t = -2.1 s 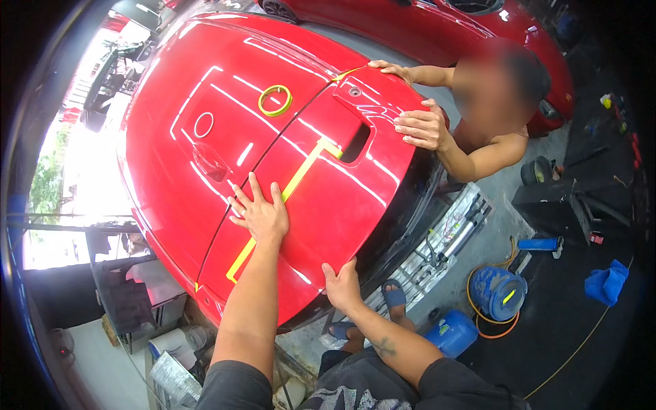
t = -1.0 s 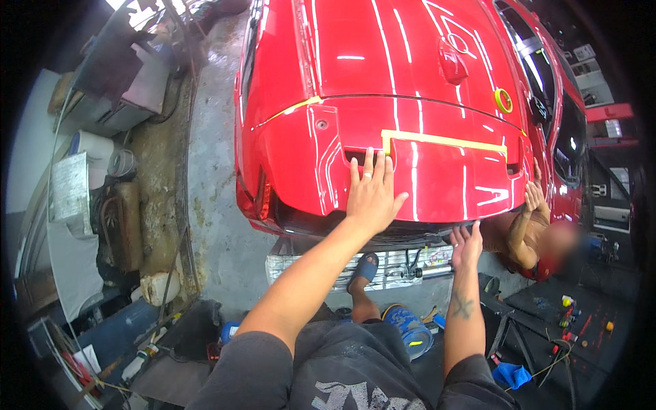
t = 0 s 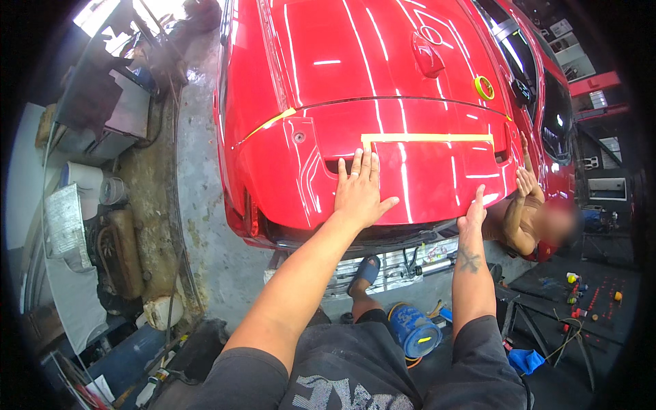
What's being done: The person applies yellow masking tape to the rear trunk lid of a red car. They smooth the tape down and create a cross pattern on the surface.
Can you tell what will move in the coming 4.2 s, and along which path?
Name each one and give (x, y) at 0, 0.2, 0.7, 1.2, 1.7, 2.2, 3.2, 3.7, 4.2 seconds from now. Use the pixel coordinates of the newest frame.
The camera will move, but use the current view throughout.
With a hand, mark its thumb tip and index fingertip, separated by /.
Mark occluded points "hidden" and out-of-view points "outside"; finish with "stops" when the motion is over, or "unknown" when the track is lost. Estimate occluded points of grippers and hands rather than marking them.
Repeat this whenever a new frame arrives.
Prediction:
red car spoiler: (400, 164) (399, 163) (398, 166) (406, 162) (400, 170) (396, 161) (407, 160) (413, 170) (414, 160)
left hand: (396, 198)/(370, 153) (391, 196)/(366, 152) (395, 199)/(370, 155) (392, 193)/(372, 150) (384, 199)/(364, 156) (369, 191)/(342, 152) (336, 174)/(311, 136) (278, 186)/(270, 173) (260, 231)/(256, 224)
right hand: (478, 185)/(476, 185) (478, 182)/(478, 186) (480, 185)/(478, 188) (483, 189)/(478, 189) (482, 183)/(479, 186) (480, 224)/(476, 226) (422, 335)/(429, 330) (413, 348)/(421, 345) (384, 340)/(386, 338)

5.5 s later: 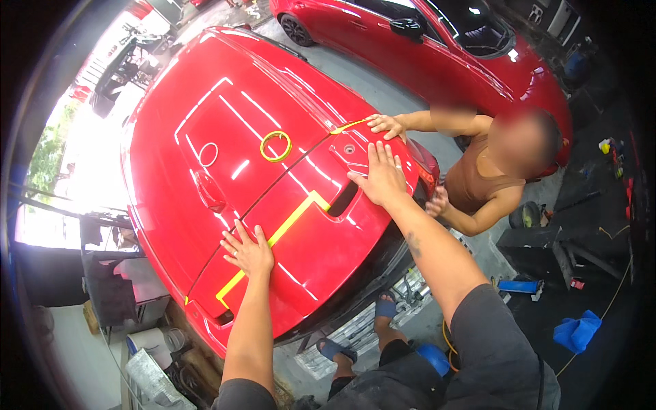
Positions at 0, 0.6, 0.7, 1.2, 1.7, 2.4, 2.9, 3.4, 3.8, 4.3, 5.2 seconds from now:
red car spoiler: (302, 241) (301, 246) (301, 246) (299, 239) (296, 240) (307, 249) (280, 274) (289, 264) (300, 260) (300, 247) (326, 277)
right hand: (352, 174)/(375, 143) (353, 177)/(375, 147) (352, 176)/(374, 146) (346, 173)/(373, 140) (348, 173)/(374, 141) (352, 186)/(381, 148) (366, 169)/(382, 135) (362, 163)/(377, 137) (386, 162)/(402, 132) (353, 177)/(382, 140) unknown

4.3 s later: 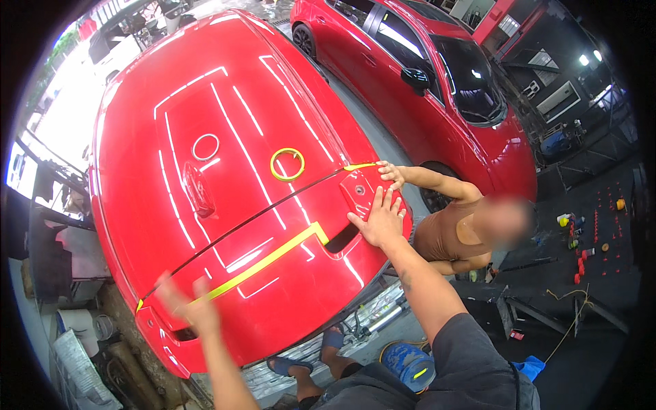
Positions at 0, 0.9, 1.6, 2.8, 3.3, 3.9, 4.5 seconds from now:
red car spoiler: (282, 272) (281, 295) (285, 279) (277, 280) (257, 291) stops
left hand: (199, 280)/(166, 274) (156, 356)/(170, 356) (157, 356)/(169, 356) (159, 353)/(171, 353) (212, 365)/(218, 357) (216, 349)/(215, 346) (216, 348)/(215, 344)

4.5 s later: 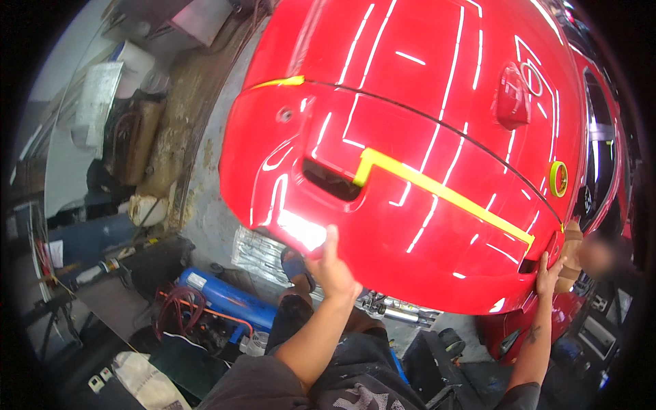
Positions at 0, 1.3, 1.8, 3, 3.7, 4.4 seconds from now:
red car spoiler: (415, 210) (416, 211) (397, 203) (438, 225) (450, 228) (449, 223)
left hand: (329, 228)/(322, 218) (384, 299)/(398, 278) (351, 287)/(354, 251) (335, 246)/(323, 233) (394, 230)/(369, 162) (377, 215)/(352, 159)
right hand: (548, 256)/(565, 258) (431, 292)/(453, 262) (410, 295)/(451, 245) (455, 230)/(490, 218) (481, 257)/(514, 236) (492, 257)/(514, 237)

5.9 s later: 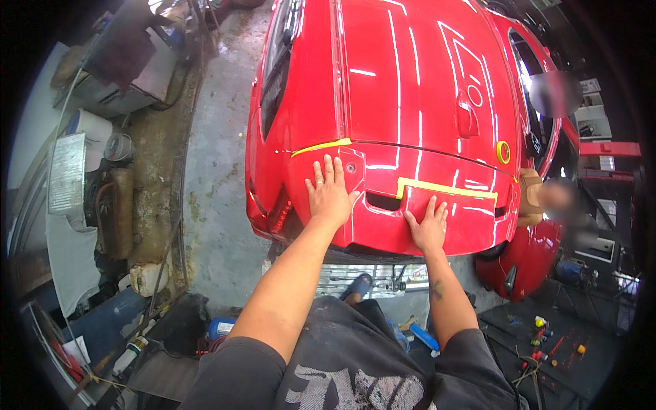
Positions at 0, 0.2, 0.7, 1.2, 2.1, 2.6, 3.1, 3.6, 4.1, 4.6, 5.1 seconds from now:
red car spoiler: (420, 203) (419, 209) (412, 214) (412, 203) (434, 212) (440, 211) (434, 204) (430, 208) (429, 193) stops
left hand: (356, 194)/(334, 160) (356, 197)/(335, 162) (344, 200)/(324, 162) (339, 194)/(321, 156) (353, 195)/(330, 161) (354, 192)/(331, 159) (345, 201)/(304, 162) (342, 202)/(303, 164) (310, 200)/(287, 178) (425, 238)/(427, 205) (433, 221)/(425, 191)
right hand: (406, 214)/(438, 196) (405, 217)/(435, 201) (399, 218)/(429, 203) (351, 191)/(356, 167) (357, 194)/(366, 167) (358, 192)/(368, 165) (344, 187)/(360, 157) (337, 194)/(356, 162) (352, 301)/(366, 277) (411, 298)/(417, 287) (411, 336)/(414, 333)

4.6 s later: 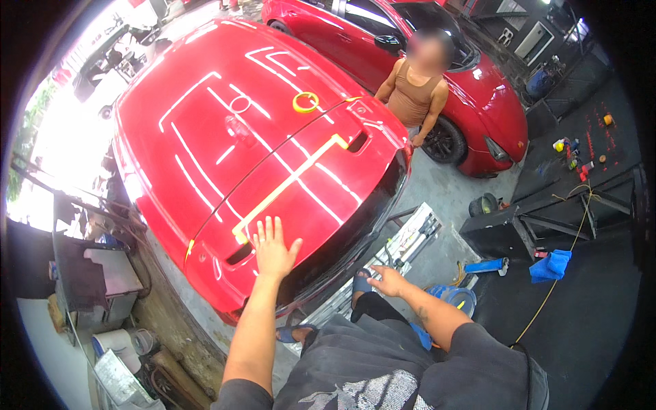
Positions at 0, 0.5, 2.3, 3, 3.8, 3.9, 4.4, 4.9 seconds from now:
left hand: (299, 242)/(274, 219) (298, 222)/(273, 209) (297, 267)/(274, 224) (306, 237)/(271, 215) (304, 238)/(286, 225) (303, 229)/(289, 219) (314, 129)/(302, 121) (304, 123)/(295, 114)
right hand: (370, 282)/(373, 267) (428, 301)/(433, 295) (430, 336)/(438, 331) (444, 328)/(451, 323) (447, 305)/(451, 299) (445, 308)/(448, 303) (448, 312)/(450, 310) (454, 304)/(455, 302)

